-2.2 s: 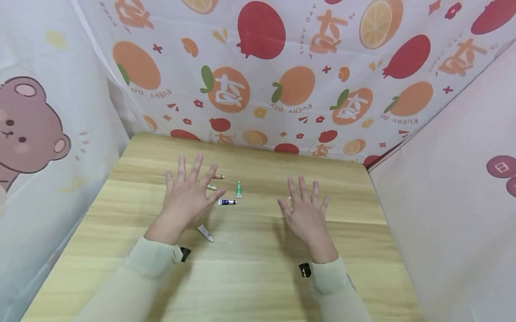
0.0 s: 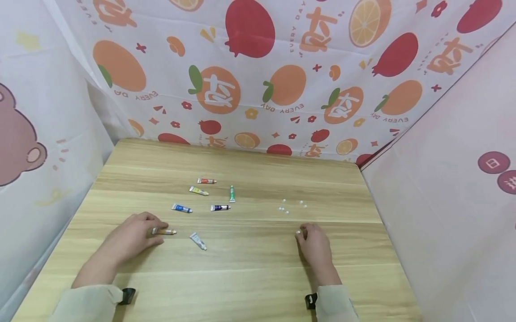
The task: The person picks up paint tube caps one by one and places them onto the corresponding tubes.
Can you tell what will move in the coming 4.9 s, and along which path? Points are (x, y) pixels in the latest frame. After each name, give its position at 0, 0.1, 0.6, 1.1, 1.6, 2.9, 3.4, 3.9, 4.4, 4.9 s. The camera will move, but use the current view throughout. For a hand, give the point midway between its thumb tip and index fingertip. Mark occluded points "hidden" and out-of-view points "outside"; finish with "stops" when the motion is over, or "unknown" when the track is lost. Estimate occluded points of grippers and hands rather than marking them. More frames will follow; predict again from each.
ochre paint tube: (164, 232) (165, 232) (165, 231) (167, 227) (170, 222) (201, 207) (214, 206) (223, 206) (233, 209) (243, 211)
small white tube cap: (298, 232) (299, 232) (300, 231) (305, 225) (306, 222) (290, 210) (280, 208) (274, 208) (268, 209) (261, 211)
left hand: (150, 236) (151, 236) (152, 235) (155, 229) (158, 225) (185, 209) (196, 208) (204, 209) (215, 210) (224, 213)
right hand: (285, 233) (285, 234) (286, 233) (290, 227) (291, 225) (276, 212) (265, 210) (258, 210) (253, 211) (244, 212)

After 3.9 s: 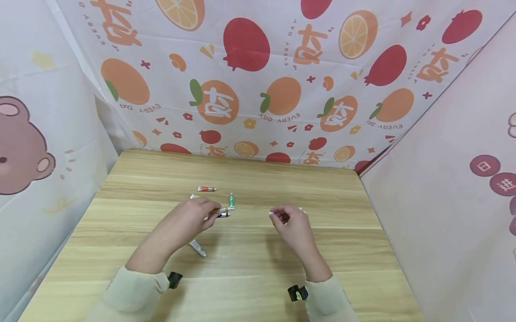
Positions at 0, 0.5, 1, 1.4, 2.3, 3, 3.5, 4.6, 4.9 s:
ochre paint tube: (222, 211) (231, 213) (241, 216) (245, 217) stops
small white tube cap: (271, 213) (264, 213) (257, 215) stops
left hand: (204, 215) (214, 216) (223, 218) (227, 220) (229, 221) stops
right hand: (256, 215) (251, 216) (242, 217) stops

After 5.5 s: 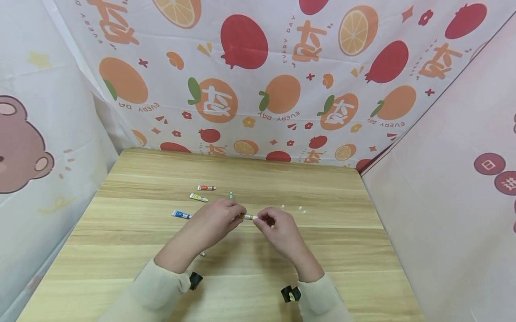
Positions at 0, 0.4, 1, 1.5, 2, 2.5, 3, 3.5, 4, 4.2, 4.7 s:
left hand: (230, 219) (230, 214) (227, 215) (226, 218) (226, 219) (221, 209) (215, 201) stops
right hand: (241, 221) (262, 212) (286, 207) (290, 211) (290, 213) (289, 213) (289, 214) (289, 213) (289, 213) (288, 212) (286, 205)

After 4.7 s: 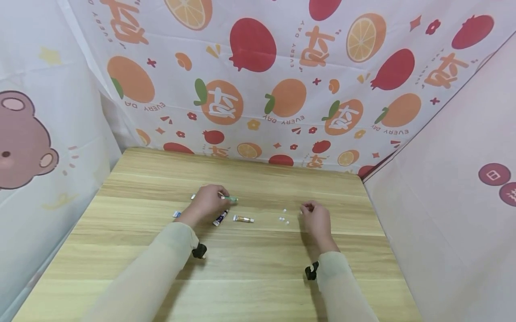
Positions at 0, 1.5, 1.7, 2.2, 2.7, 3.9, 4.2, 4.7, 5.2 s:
green paint tube: (229, 199) (244, 199) (248, 201) (255, 205) stops
small white tube cap: (302, 210) (276, 199) (273, 201) (269, 205) (269, 207) stops
left hand: (217, 201) (227, 201) (230, 202) (237, 207) stops
right hand: (288, 208) (262, 201) (259, 203) (254, 206) (254, 209) (252, 210) (256, 208) (252, 211) (252, 211)

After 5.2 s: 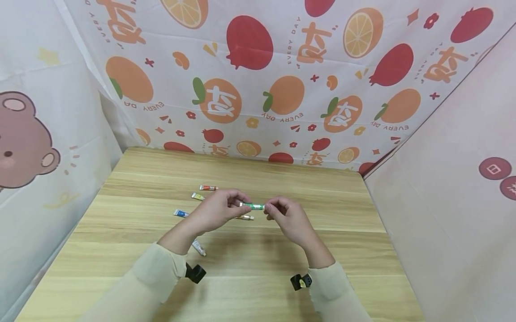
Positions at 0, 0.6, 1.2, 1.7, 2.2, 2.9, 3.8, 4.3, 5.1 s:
green paint tube: (253, 206) (254, 205) (254, 206) (253, 206) (254, 206) (254, 210) (250, 211) (244, 212) (236, 220)
small white tube cap: (265, 207) (265, 205) (265, 206) (264, 206) (265, 207) (265, 210) (262, 210) (254, 212) (247, 222)
left hand: (237, 208) (237, 208) (237, 208) (236, 209) (237, 210) (239, 214) (236, 216) (229, 217) (223, 224)
right hand: (251, 209) (252, 205) (251, 209) (250, 209) (250, 210) (250, 213) (251, 208) (263, 202) (278, 202)

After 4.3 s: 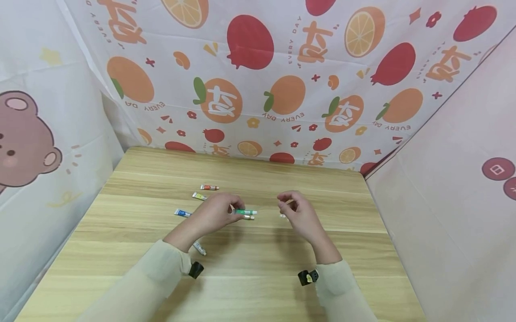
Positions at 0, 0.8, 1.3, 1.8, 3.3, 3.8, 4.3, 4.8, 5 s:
green paint tube: (244, 212) (237, 220) (236, 225) stops
small white tube cap: (255, 212) (247, 222) (246, 227) stops
left hand: (230, 217) (224, 224) (223, 229) (223, 230) (209, 218) (207, 219) (208, 217) (212, 216) (214, 214)
right hand: (264, 202) (279, 202) (278, 212) (274, 220) (274, 221) (275, 222) (276, 220) (276, 218) (275, 216)

